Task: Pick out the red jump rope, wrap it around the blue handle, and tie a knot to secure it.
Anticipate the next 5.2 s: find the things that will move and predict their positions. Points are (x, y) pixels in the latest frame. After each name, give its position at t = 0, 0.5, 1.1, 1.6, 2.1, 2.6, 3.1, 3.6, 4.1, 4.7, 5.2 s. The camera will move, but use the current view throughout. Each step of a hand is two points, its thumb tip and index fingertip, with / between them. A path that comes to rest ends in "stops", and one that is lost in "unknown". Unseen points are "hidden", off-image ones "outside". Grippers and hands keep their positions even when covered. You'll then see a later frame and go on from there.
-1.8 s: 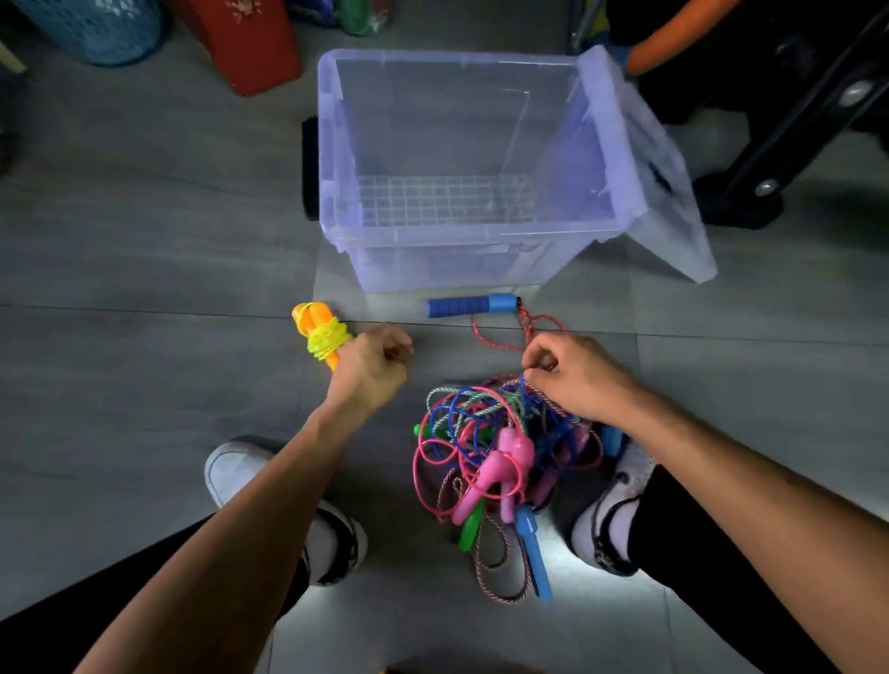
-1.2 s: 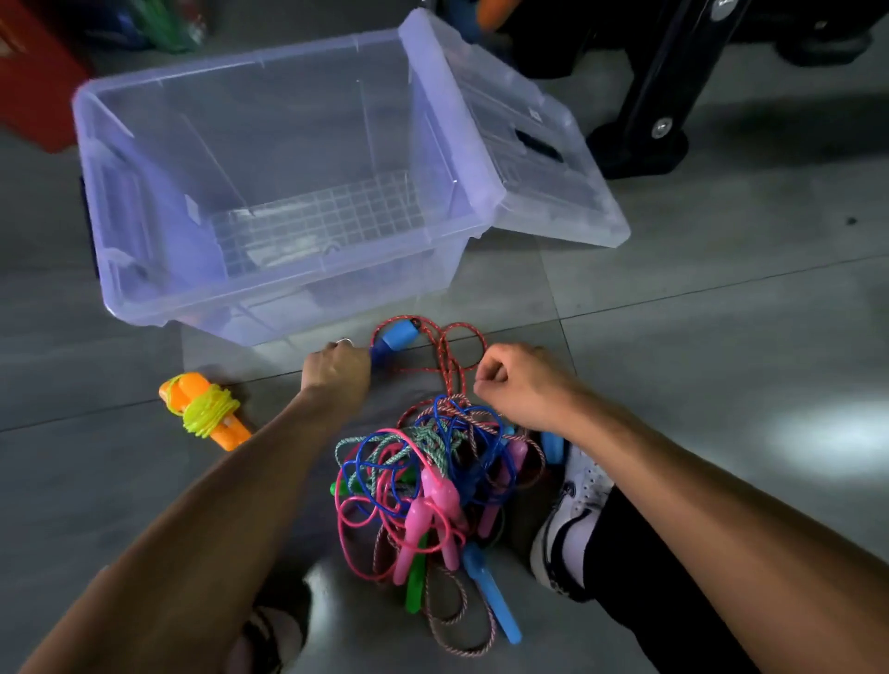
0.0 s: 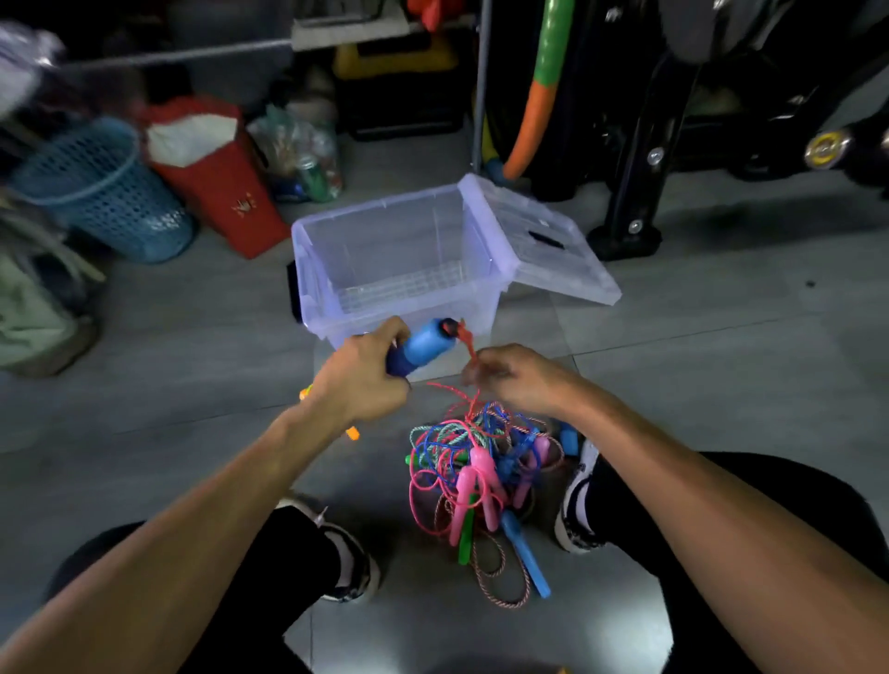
red jump rope with blue handles: (421, 349) (333, 361) (336, 311) (359, 322) (415, 329) (458, 346) (407, 344) (389, 348) (344, 314) (356, 310) (330, 296)
left hand: (390, 380)/(398, 354) (383, 343)/(368, 356) (365, 326)/(346, 342) (397, 328)/(387, 337) (452, 333)/(434, 350) (500, 358)/(485, 372) (441, 364)/(424, 362) (415, 358)/(388, 372) (384, 315)/(374, 327) (382, 324)/(370, 331) (370, 303)/(360, 306)
right hand: (473, 377)/(469, 383) (478, 338)/(475, 356) (513, 341)/(524, 358) (489, 345)/(507, 365) (472, 350)/(486, 369) (488, 339)/(501, 365) (513, 343)/(516, 362) (527, 352)/(533, 366) (521, 333)/(540, 358) (528, 320)/(535, 347) (531, 323)/(536, 343)

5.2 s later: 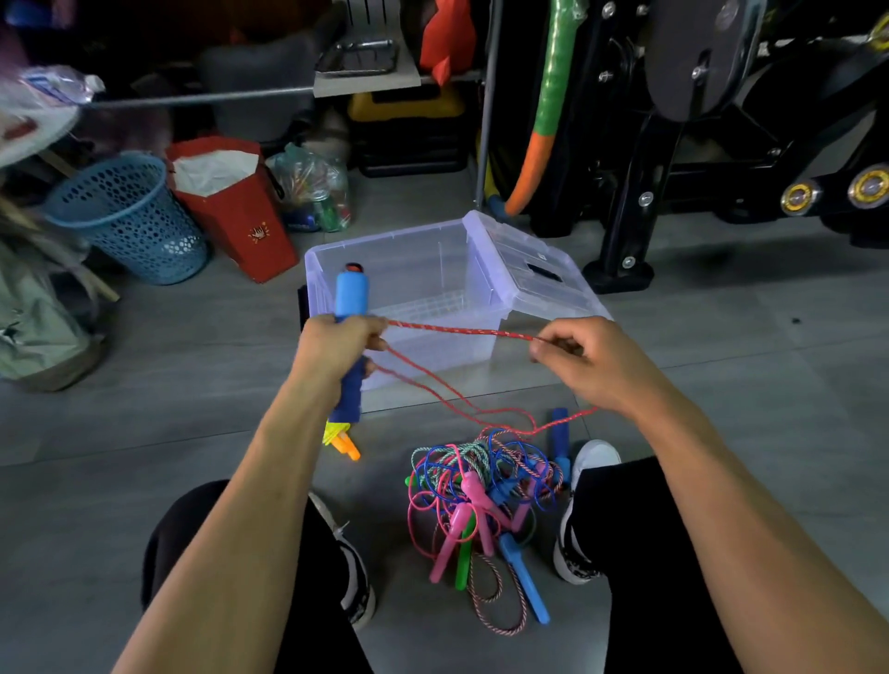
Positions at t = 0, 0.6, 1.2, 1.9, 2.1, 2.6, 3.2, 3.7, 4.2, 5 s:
red jump rope with blue handles: (351, 317) (374, 323) (379, 333) (424, 348) (391, 332) (409, 335) (422, 351) (435, 357) (413, 344) (464, 372)
left hand: (382, 325)/(374, 328) (406, 327)/(391, 336) (399, 351)/(393, 349) (463, 364)/(453, 355) (435, 336)/(415, 345) (449, 347)/(419, 362) (446, 377)/(431, 378) (467, 380)/(450, 368) (430, 373)/(421, 359) (462, 397)/(456, 382)
right hand: (530, 346)/(534, 365) (524, 357)/(527, 372) (524, 351)/(522, 373) (483, 351)/(491, 369) (474, 364)/(481, 381) (469, 371)/(482, 388) (470, 378)/(476, 394) (484, 374)/(485, 388) (513, 376)/(507, 385) (531, 349)/(525, 350)

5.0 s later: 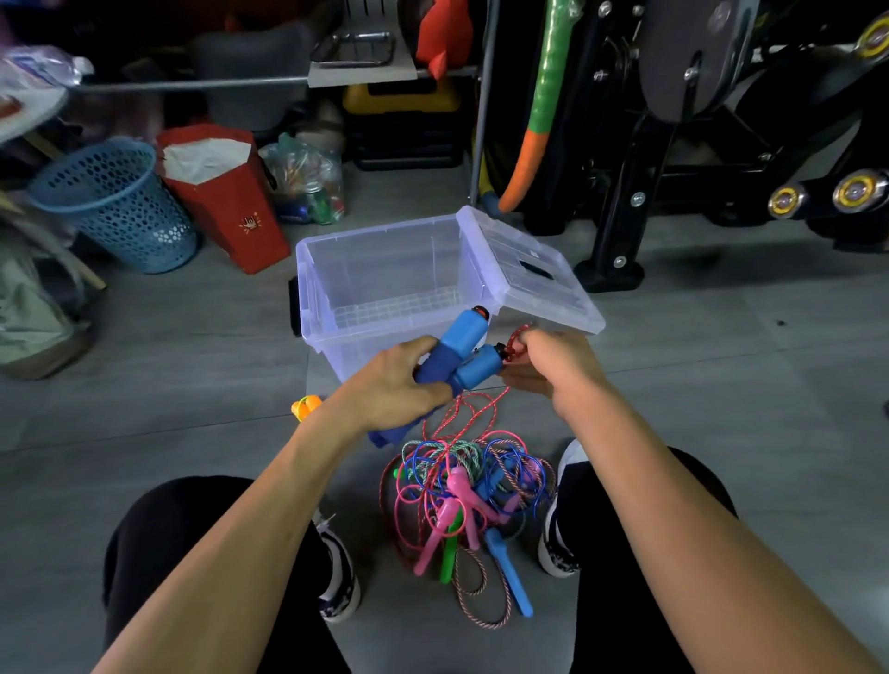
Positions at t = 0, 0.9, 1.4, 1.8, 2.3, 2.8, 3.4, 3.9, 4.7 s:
red jump rope with blue handles: (451, 364) (459, 370) (468, 354) (474, 327) (477, 335) (463, 341) (413, 386) (423, 322) (417, 343)
left hand: (449, 389)/(442, 374) (459, 398)/(445, 384) (442, 382)/(423, 310) (442, 353)/(451, 303) (447, 358)/(446, 312) (432, 371)/(417, 325) (378, 434)/(388, 420) (427, 379)/(440, 371) (383, 374)/(384, 372)
right hand: (519, 343)/(513, 344) (492, 303)/(518, 341) (510, 303)/(509, 335) (515, 282)/(513, 315) (519, 294)/(536, 330) (504, 298)/(529, 330) (525, 280)/(523, 314) (463, 339)/(464, 367) (500, 411)/(521, 399)

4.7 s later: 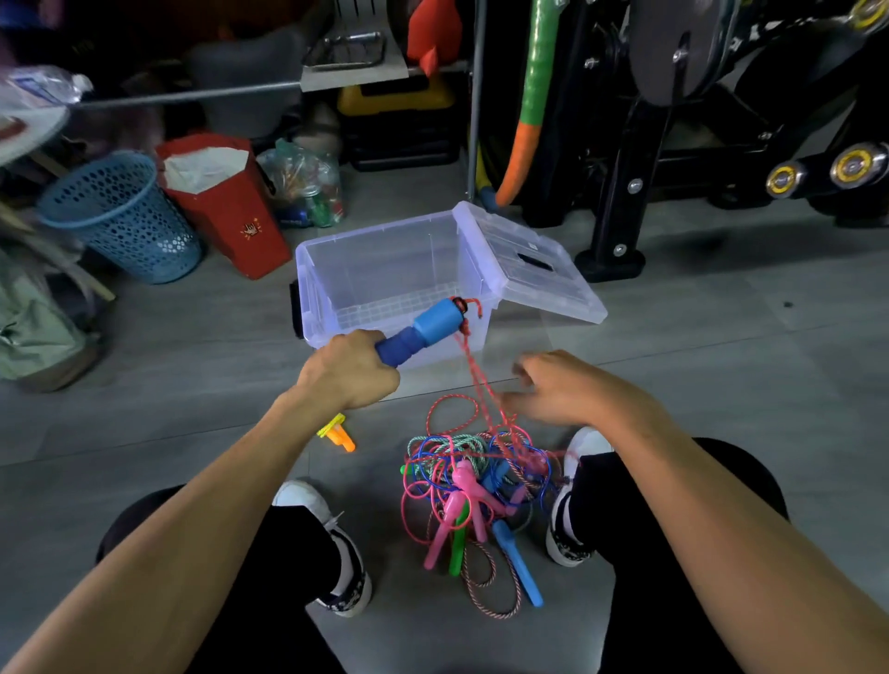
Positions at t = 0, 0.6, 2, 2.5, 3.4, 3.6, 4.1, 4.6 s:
red jump rope with blue handles: (413, 338) (381, 324) (448, 430) (398, 319) (373, 279) (390, 331) (428, 341) (398, 344)
left hand: (380, 370)/(381, 367) (376, 383)/(395, 375) (404, 428)/(425, 405) (386, 374)/(381, 370) (371, 328)/(363, 328) (365, 357)/(350, 338) (417, 359)/(418, 347) (364, 365)/(359, 353)
right hand: (496, 401)/(518, 389) (487, 296)/(472, 329) (475, 367)/(478, 376) (451, 364)/(459, 390) (431, 330)/(439, 357) (413, 339)/(427, 350) (473, 323)/(491, 342) (465, 343)/(480, 355)

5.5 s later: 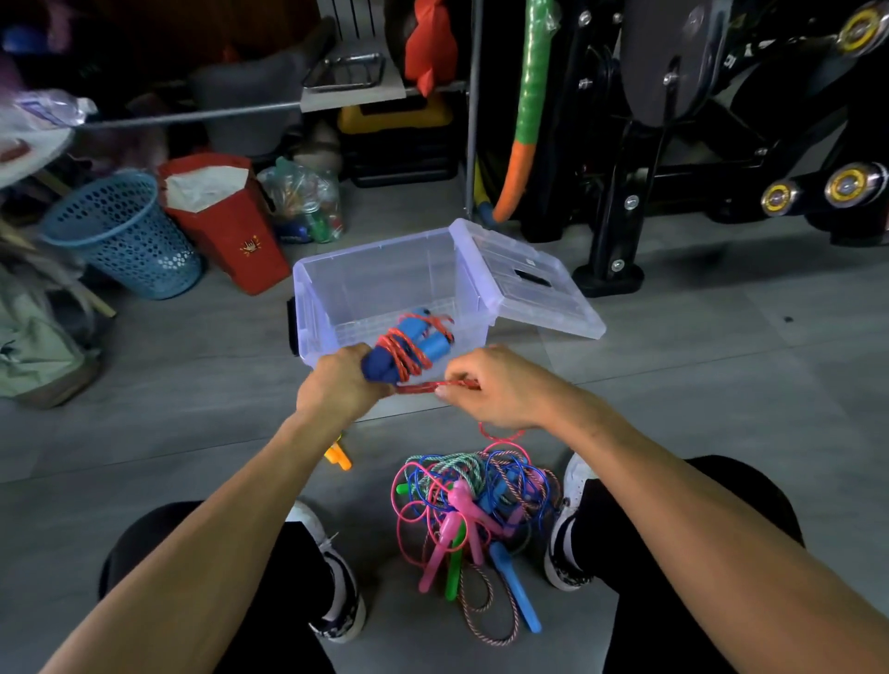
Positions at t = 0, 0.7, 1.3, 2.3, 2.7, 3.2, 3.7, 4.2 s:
red jump rope with blue handles: (404, 349) (407, 302) (434, 429) (431, 394) (429, 402) (413, 361) (398, 373) (433, 343)
left hand: (392, 386)/(373, 372) (412, 339)/(412, 331) (397, 433)/(408, 423) (386, 417)/(406, 389) (386, 427)/(411, 397) (383, 403)/(401, 364) (373, 395)/(367, 387) (417, 391)/(424, 352)
right hand: (437, 386)/(468, 399) (461, 367)/(464, 388) (508, 314)/(519, 336) (454, 351)/(446, 385) (464, 343)/(439, 342) (470, 308)/(435, 349) (452, 382)/(463, 401) (482, 348)/(491, 371)

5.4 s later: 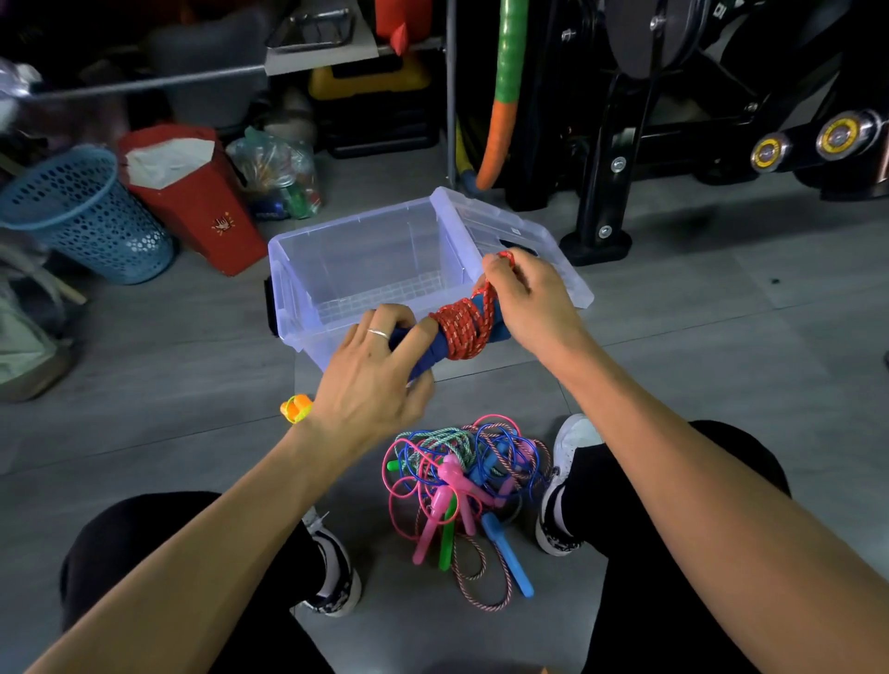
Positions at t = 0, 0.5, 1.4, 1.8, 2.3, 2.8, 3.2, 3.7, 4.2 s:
red jump rope with blue handles: (460, 328) (411, 310) (423, 275) (423, 280) (435, 293) (439, 296) (430, 305) (440, 293) (434, 302)
left hand: (419, 364)/(424, 324) (438, 350)/(394, 304) (427, 309)/(402, 262) (437, 317)/(406, 269) (433, 330)/(418, 271) (440, 336)/(425, 275) (420, 339)/(422, 279) (440, 314)/(428, 276) (424, 296)/(436, 295)
right hand: (490, 258)/(486, 290) (460, 280)/(458, 298) (468, 248)/(468, 241) (450, 270)/(449, 256) (454, 305)/(452, 296) (471, 298)/(467, 295) (455, 314)/(443, 315) (453, 313)/(455, 302) (446, 302)/(444, 292)

